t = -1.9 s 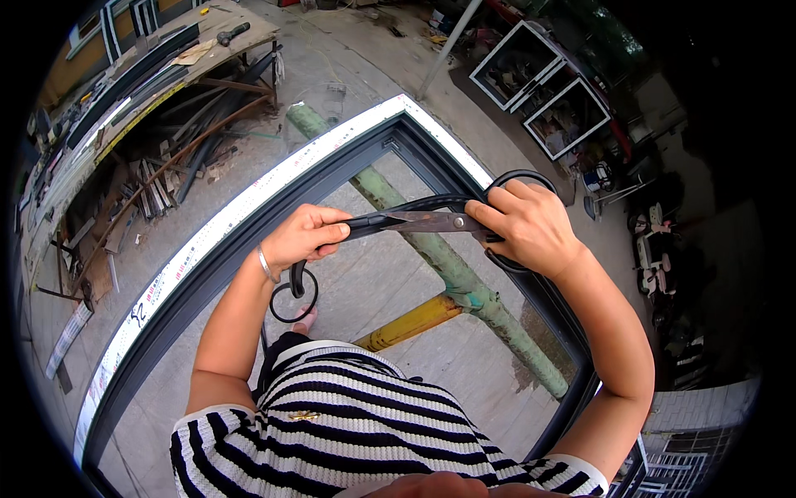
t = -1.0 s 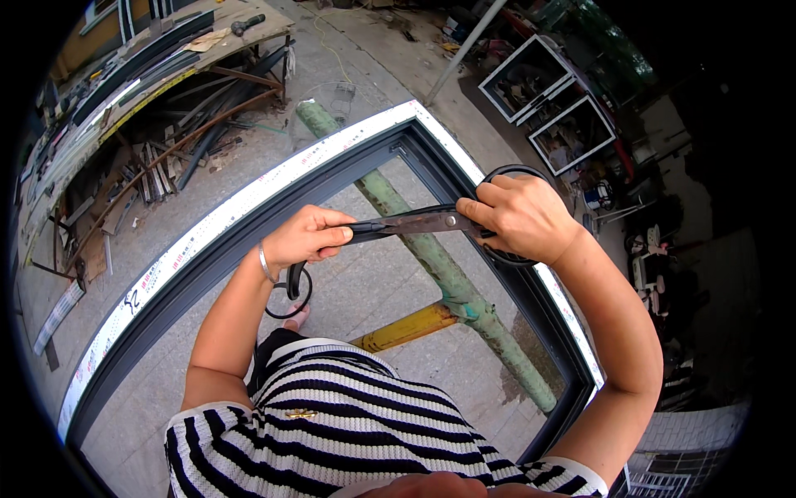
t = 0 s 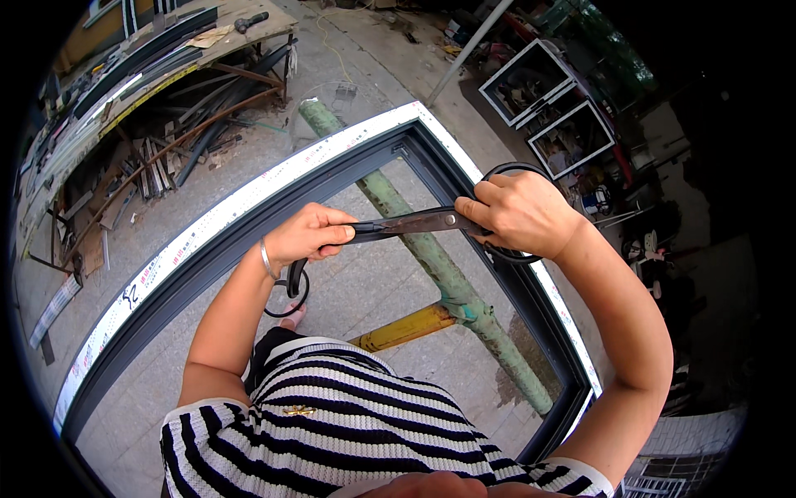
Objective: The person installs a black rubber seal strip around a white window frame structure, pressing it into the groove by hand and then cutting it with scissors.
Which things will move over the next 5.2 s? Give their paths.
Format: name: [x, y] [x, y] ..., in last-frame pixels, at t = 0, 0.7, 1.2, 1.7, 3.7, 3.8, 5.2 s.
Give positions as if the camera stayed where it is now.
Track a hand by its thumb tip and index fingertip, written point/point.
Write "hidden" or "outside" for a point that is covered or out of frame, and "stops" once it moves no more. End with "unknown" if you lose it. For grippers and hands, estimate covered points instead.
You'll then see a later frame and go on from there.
large black-handled scissors: [451, 219] [443, 224] [479, 319] [427, 381] [418, 368] stops
black rubber seal strip: [363, 232] [361, 231] [399, 285] [408, 306] [402, 298] stops
left hand: [354, 234]/[365, 234] [350, 235]/[360, 238] [387, 303]/[402, 309] [406, 330]/[414, 324] [402, 325]/[406, 319] stops
right hand: [476, 229]/[467, 203] [477, 221]/[475, 208] [471, 345]/[488, 325] [417, 399]/[438, 387] [408, 386]/[428, 381] stops

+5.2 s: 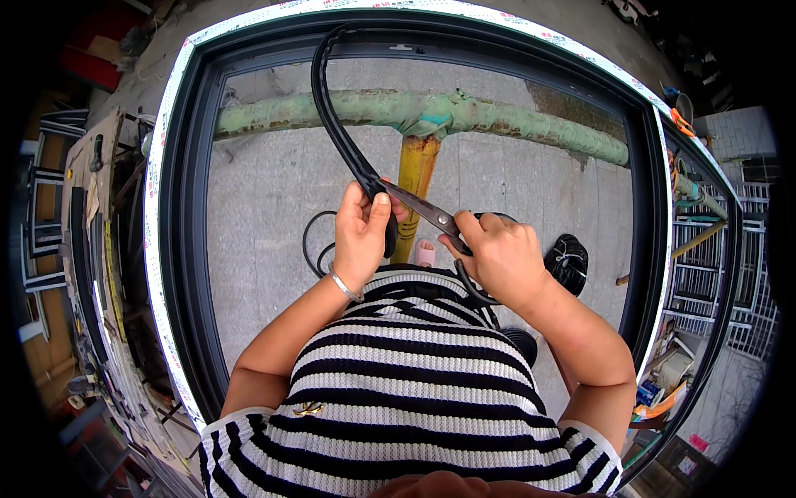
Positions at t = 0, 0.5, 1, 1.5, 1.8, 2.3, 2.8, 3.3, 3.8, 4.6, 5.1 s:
large black-handled scissors: [443, 220] [446, 213] [314, 178] [315, 166] [318, 163] [390, 178] [436, 211] [462, 238] [451, 241] [453, 238] [433, 161]
black rubber seal strip: [366, 178] [327, 184] [285, 166] [292, 195] [295, 198] [273, 188] [341, 187] [388, 182] [383, 184] [386, 186] [289, 189]
left hand: [385, 194]/[389, 186] [341, 202]/[319, 181] [285, 184]/[276, 183] [242, 185]/[265, 176] [303, 218]/[313, 206] [270, 207]/[292, 206] [348, 218]/[359, 203] [408, 211]/[404, 192] [406, 209]/[401, 194] [408, 208]/[402, 195] [282, 206]/[290, 189]
right hand: [446, 243]/[468, 233] [448, 231]/[461, 213] [288, 206]/[296, 182] [299, 199]/[301, 175] [302, 196]/[305, 174] [374, 203]/[379, 177] [426, 236]/[435, 200] [462, 264]/[474, 236] [450, 266]/[460, 231] [451, 260]/[464, 239] [462, 173]/[445, 146]

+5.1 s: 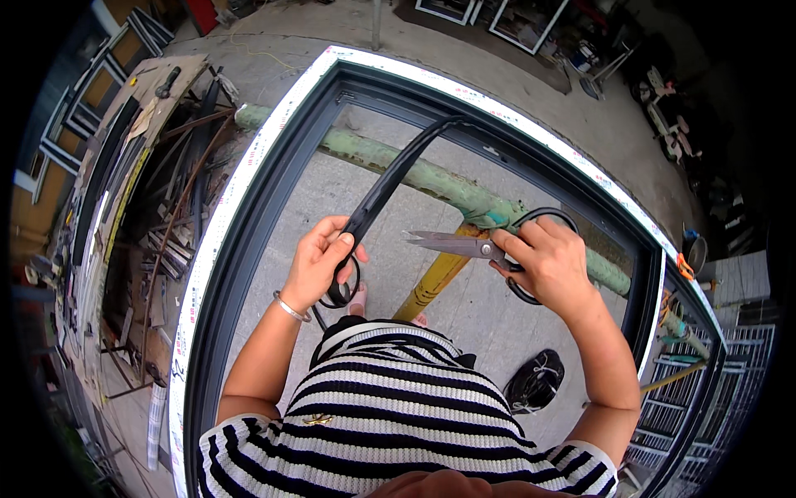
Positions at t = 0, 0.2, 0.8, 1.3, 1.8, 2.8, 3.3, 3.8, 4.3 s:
large black-handled scissors: [485, 249] [454, 177] [410, 142] [407, 135] [405, 138] [448, 146] [668, 262] [656, 236] [666, 247]
black rubber seal strip: [359, 223] [355, 208] [349, 201] [349, 200] [350, 199] [361, 191] [333, 195] [330, 206] [351, 232]
left hand: [349, 234]/[358, 223] [339, 221]/[352, 212] [337, 210]/[353, 201] [336, 206]/[354, 198] [336, 205]/[355, 198] [342, 203]/[357, 200] [313, 187]/[323, 205] [319, 203]/[324, 203] [348, 257]/[349, 253]
right hand: [502, 265]/[500, 241] [490, 185]/[471, 163] [444, 138]/[421, 120] [436, 126]/[415, 111] [442, 130]/[419, 112] [474, 165]/[461, 136] [651, 280]/[662, 272] [646, 247]/[659, 249] [573, 184]/[576, 154]

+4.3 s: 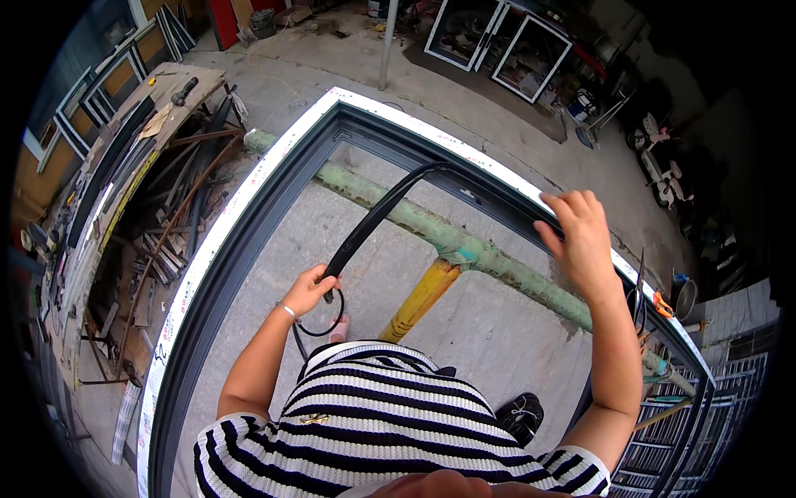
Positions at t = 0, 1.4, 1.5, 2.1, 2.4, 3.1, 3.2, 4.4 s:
black rubber seal strip: [341, 258] [345, 127] [346, 127] [347, 127] [343, 133] [352, 131] stops
left hand: [335, 280]/[337, 277] [339, 146]/[333, 133] [341, 144]/[334, 131] [342, 151]/[334, 135] [338, 155]/[331, 137] [336, 148]/[336, 132] [334, 152]/[335, 134] [343, 139]/[338, 136]
right hand: [545, 227]/[550, 199] [443, 182]/[455, 138] [444, 182]/[454, 139] [400, 150]/[408, 151] [391, 156]/[395, 156] [383, 171]/[386, 170] [383, 170]/[386, 168] [386, 147]/[388, 146]

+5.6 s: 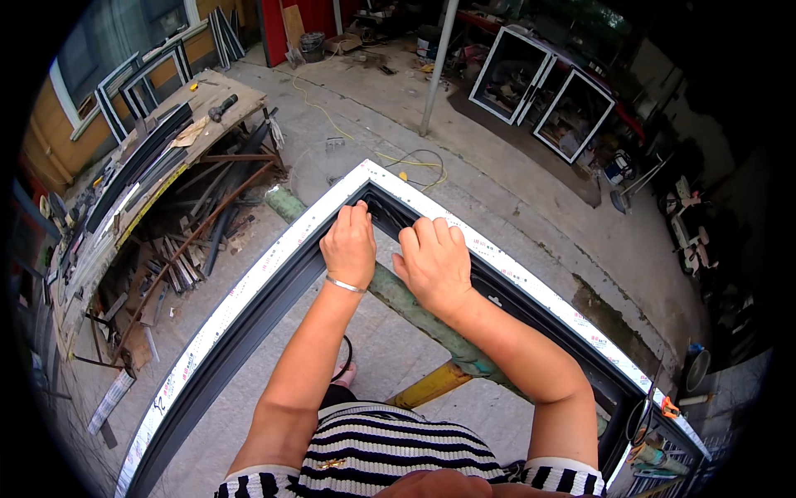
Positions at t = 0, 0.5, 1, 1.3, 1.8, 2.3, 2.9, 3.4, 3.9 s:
black rubber seal strip: [377, 205] [370, 217] [339, 271] [346, 266] [334, 246] [333, 241] [320, 317] [319, 315] [323, 306]
left hand: [368, 216]/[364, 209] [362, 213]/[357, 208] [331, 310]/[321, 285] [347, 293]/[331, 282] [333, 276]/[325, 260] [330, 271]/[320, 270] [335, 244]/[327, 190] [339, 221]/[335, 182] [342, 215]/[337, 189]
right hand: [403, 252]/[408, 250] [345, 241]/[348, 235] [350, 233]/[345, 236] [354, 232]/[349, 231] [345, 227]/[345, 229] [343, 221]/[346, 230] [343, 216]/[348, 230] [363, 210]/[357, 209] [386, 217]/[404, 173]

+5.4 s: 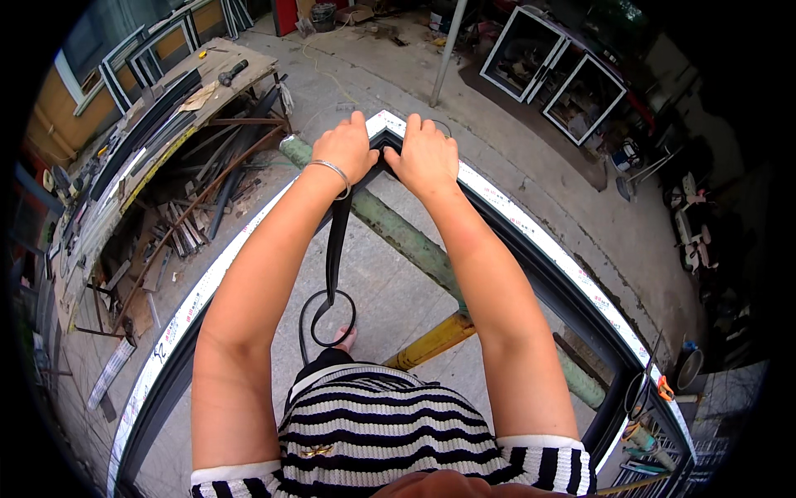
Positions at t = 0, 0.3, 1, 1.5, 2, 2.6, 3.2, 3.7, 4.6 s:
black rubber seal strip: [336, 243] [338, 238] [335, 248] [333, 252] [329, 259] [329, 240] [321, 247] [333, 243] [338, 222]
left hand: [374, 154]/[354, 130] [376, 153]/[357, 134] [364, 167]/[351, 129] [366, 156]/[354, 128] [369, 143]/[356, 117] [362, 147]/[361, 112] [334, 140]/[353, 86] [377, 164]/[407, 109] [399, 171]/[416, 133]
right hand: [389, 153]/[414, 133] [391, 149]/[419, 130] [398, 158]/[416, 134] [408, 166]/[432, 137] [442, 171]/[451, 164] [429, 187]/[443, 150] [439, 182]/[445, 147] [447, 205]/[457, 153] [441, 200]/[464, 178]

